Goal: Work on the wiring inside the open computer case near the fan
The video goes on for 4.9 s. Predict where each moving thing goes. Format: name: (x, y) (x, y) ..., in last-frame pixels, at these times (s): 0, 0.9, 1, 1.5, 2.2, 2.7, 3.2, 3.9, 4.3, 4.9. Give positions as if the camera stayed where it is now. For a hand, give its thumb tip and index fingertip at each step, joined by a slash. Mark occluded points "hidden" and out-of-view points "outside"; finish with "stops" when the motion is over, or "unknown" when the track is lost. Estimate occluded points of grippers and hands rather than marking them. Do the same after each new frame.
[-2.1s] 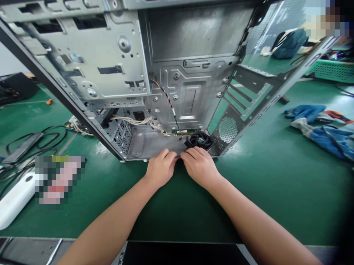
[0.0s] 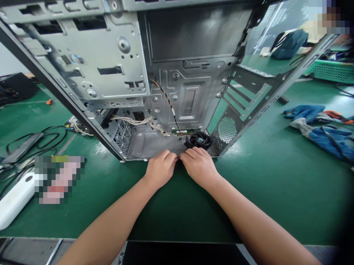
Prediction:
right hand: (183, 157)/(184, 161) (183, 157)/(184, 161) (183, 157)/(184, 161) (183, 157)/(184, 161) (181, 156)/(182, 161) (180, 156)/(179, 160) (179, 155)/(177, 159) (180, 155)/(177, 157) stops

